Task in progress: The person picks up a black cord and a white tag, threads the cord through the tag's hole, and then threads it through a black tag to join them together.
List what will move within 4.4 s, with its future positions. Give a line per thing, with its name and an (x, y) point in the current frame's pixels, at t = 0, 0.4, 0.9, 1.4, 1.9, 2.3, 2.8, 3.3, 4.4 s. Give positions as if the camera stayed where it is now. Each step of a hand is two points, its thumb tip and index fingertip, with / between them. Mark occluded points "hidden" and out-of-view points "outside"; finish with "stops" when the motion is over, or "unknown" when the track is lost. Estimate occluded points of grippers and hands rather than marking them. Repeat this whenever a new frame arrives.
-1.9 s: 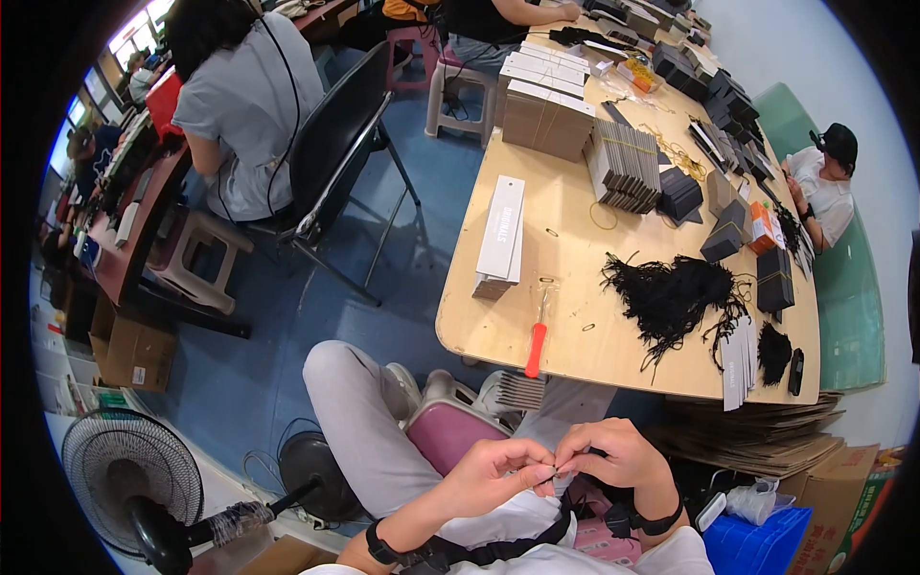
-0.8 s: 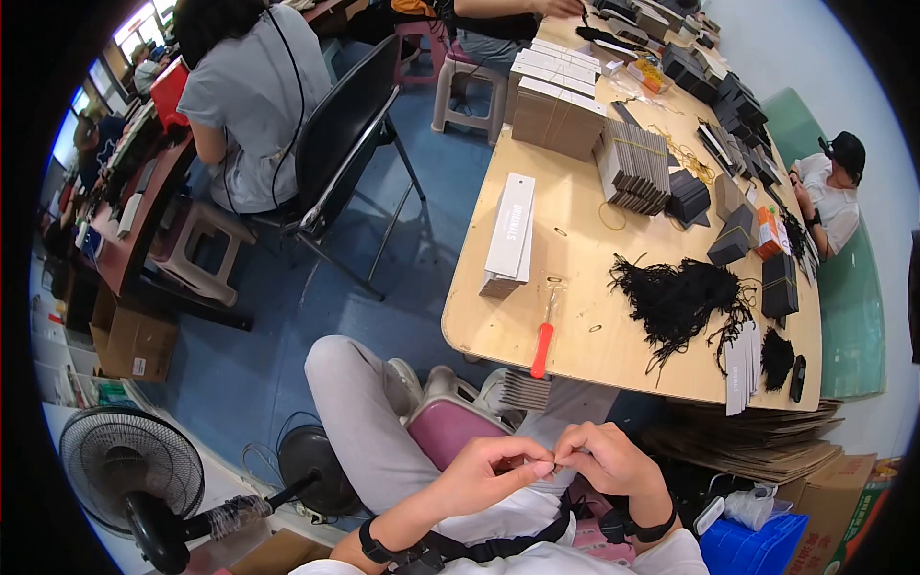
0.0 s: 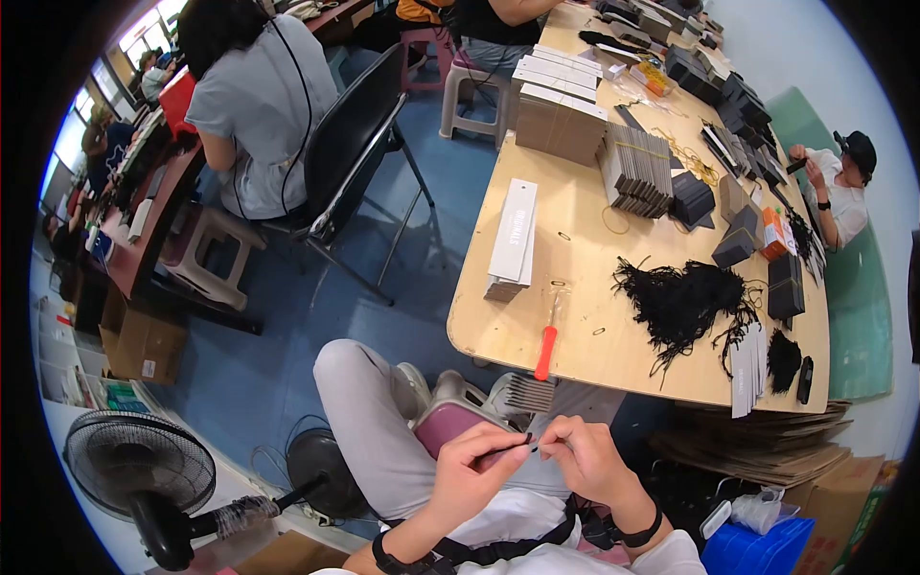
left hand: (524, 449)/(526, 431) (530, 465)/(529, 457) (497, 443)/(508, 435) (529, 466)/(531, 457) (524, 455)/(529, 444) (527, 466)/(530, 454) (525, 462)/(520, 453) (510, 457)/(514, 450) (517, 453)/(521, 439)

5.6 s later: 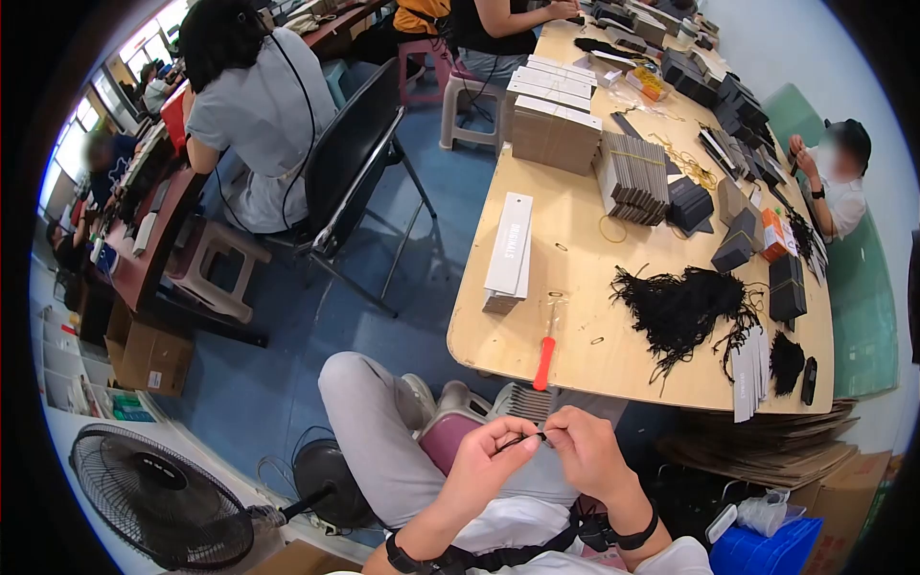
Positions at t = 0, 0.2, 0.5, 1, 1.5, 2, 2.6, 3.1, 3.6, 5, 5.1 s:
black cord: (520, 440) (535, 438) (537, 435) (536, 438) (544, 441) (545, 433) (544, 449) (531, 440) (539, 454) (531, 440) (531, 440)
left hand: (536, 440)/(538, 430) (534, 442)/(541, 435) (528, 437)/(533, 432) (534, 436)/(537, 432) (527, 438)/(537, 436) (530, 438)/(531, 432) (524, 454)/(529, 445) (480, 443)/(479, 436) (484, 451)/(493, 454) (519, 424)/(519, 418) (517, 426)/(522, 422)
right hand: (546, 435)/(552, 427) (548, 436)/(551, 428) (549, 436)/(547, 427) (553, 439)/(550, 427) (539, 449)/(532, 424) (543, 444)/(545, 432) (560, 445)/(563, 438) (578, 439)/(576, 432) (586, 440)/(586, 441) (539, 451)/(537, 449) (537, 452)/(534, 450)

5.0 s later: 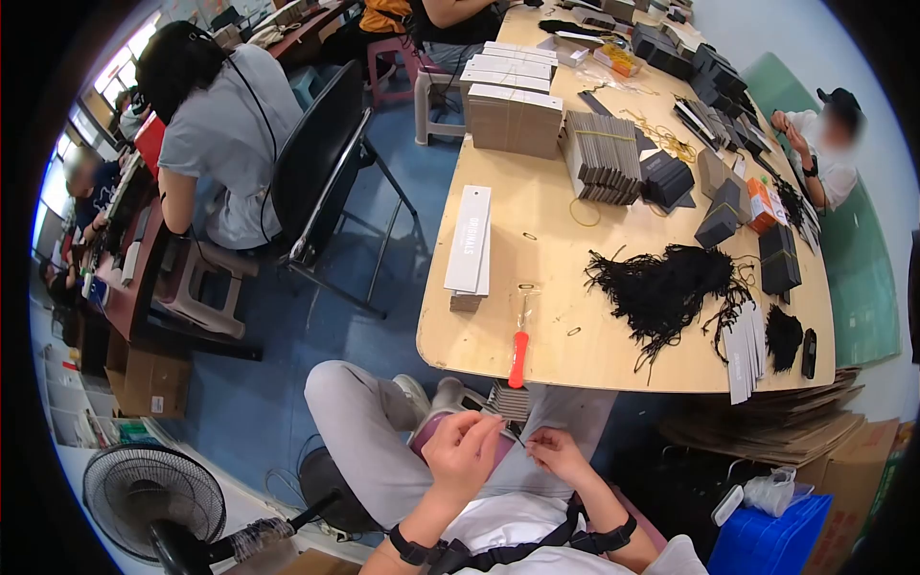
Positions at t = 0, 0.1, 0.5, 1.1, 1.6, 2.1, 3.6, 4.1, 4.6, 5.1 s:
black cord: (515, 437) (515, 437) (517, 434) (515, 433) (520, 440) (524, 461) (460, 431) (474, 421) (656, 376) (712, 326)
white and black tag pair: hidden hidden hidden hidden (513, 429) (516, 438) (515, 469) (554, 441) (695, 396) (726, 362)
left hand: (496, 423)/(495, 418) (495, 426)/(498, 422) (490, 429)/(501, 423) (505, 435)/(500, 429) (507, 440)/(501, 434) (522, 472)/(518, 464) (433, 400)/(416, 397) (419, 401)/(401, 400) (634, 424)/(635, 398) (651, 447)/(669, 420)
right hand: (528, 446)/(526, 445) (526, 448)/(523, 445) (528, 442)/(526, 442) (524, 441)/(522, 443) (534, 447)/(533, 444) (529, 461)/(533, 452) (518, 487)/(501, 451) (564, 461)/(568, 420) (703, 424)/(711, 400) (732, 393)/(741, 377)

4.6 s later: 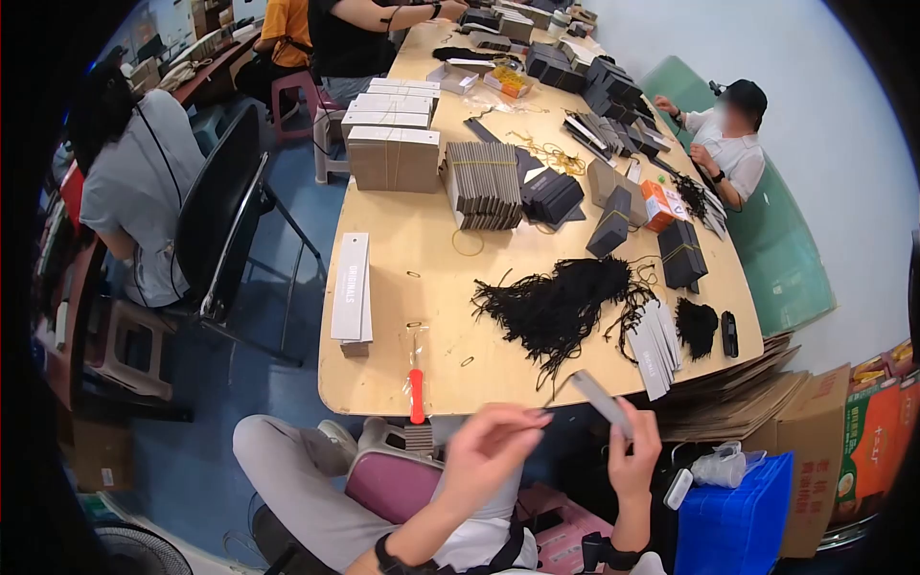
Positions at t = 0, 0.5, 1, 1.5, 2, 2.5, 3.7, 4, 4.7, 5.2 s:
black cord: (556, 392) (614, 331) stops
white and black tag pair: (604, 402) (635, 363) (643, 369) stops
black cord: hidden hidden (554, 381) (552, 378) (510, 412) (488, 415) (503, 403) (473, 472) (475, 516) (444, 489)
small safety pin: (467, 361) (467, 361) (467, 361) (479, 385) (494, 414) (476, 417) (488, 469) (471, 463) hidden hidden
left hand: (536, 444)/(531, 419) (563, 460)/(576, 432) (486, 410)/(491, 392) (456, 377)/(458, 363) (482, 420)/(478, 413) (473, 427)/(461, 410) (474, 475)/(473, 467) (461, 469)/(467, 461) (469, 538)/(479, 537) (436, 491)/(433, 482)
right hand: (618, 427)/(621, 403) (647, 390)/(653, 374) (593, 385)/(593, 376) (560, 393)/(563, 389) (511, 423)/(515, 405) (491, 418)/(496, 400) (541, 385)/(531, 378) (476, 466)/(476, 458) (449, 507)/(445, 502) (446, 498)/(447, 485)

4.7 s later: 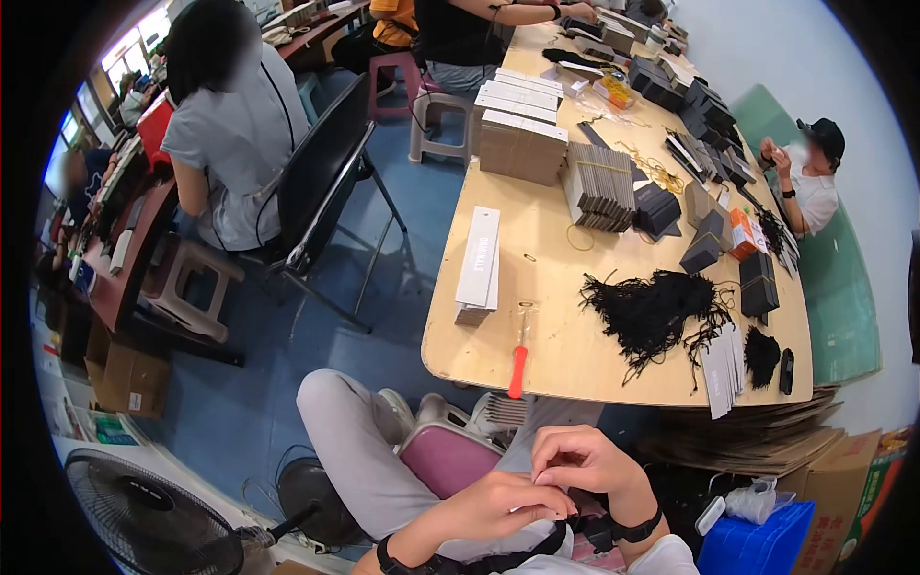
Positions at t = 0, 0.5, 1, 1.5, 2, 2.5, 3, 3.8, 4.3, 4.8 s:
black cord: (561, 492) (536, 462) (539, 474) (541, 479) (529, 469) (516, 453) (518, 472) (508, 457) stops
left hand: (547, 513)/(559, 512) (528, 463)/(528, 453) (532, 477)/(531, 470) (540, 478)/(539, 480) (535, 473)/(533, 470) (522, 461)/(524, 452) (530, 484)/(529, 473) (515, 466)/(517, 455) (514, 453)/(509, 441) (509, 453)/(506, 443)
right hand: (542, 478)/(538, 473) (539, 470)/(543, 457) (535, 484)/(543, 468) (544, 477)/(541, 465) (543, 466)/(544, 459) (534, 458)/(542, 451) (538, 470)/(539, 465) (529, 457)/(530, 451) (525, 450)/(530, 444) (527, 449)/(530, 442)

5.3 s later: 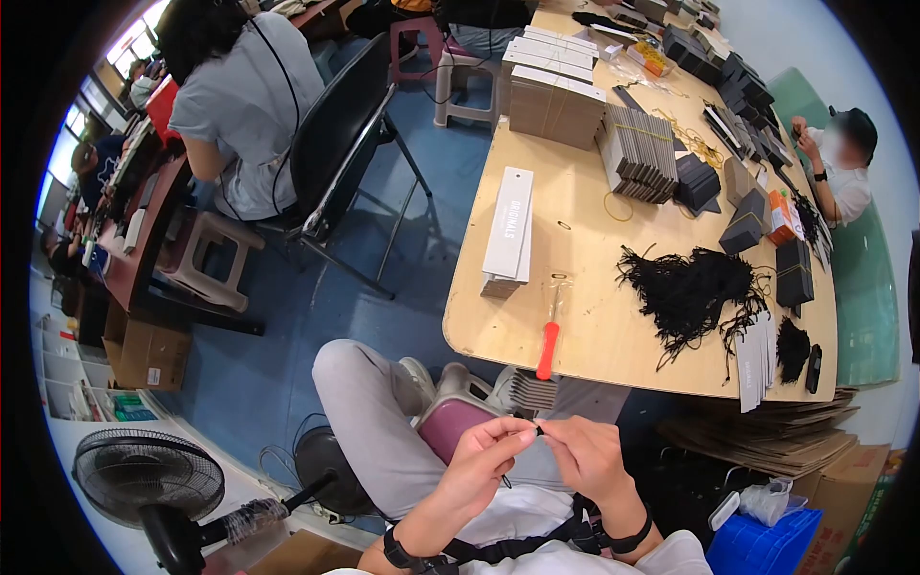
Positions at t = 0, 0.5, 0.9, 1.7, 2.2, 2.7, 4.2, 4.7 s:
black cord: (533, 433) (535, 438) (544, 437) (547, 460) (570, 427) (555, 424) (545, 457) (548, 469)
left hand: (527, 434)/(533, 428) (535, 441)/(538, 435) (535, 440)/(537, 436) (534, 457)/(529, 440) (518, 438)/(523, 427) (516, 418)/(523, 409) (541, 472)/(538, 464) (538, 463)/(537, 446)
right hand: (549, 436)/(547, 425) (555, 438)/(551, 429) (555, 442)/(554, 432) (556, 462)/(562, 454) (619, 416)/(624, 412) (575, 435)/(577, 432) (547, 459)/(557, 454) (543, 468)/(559, 460)

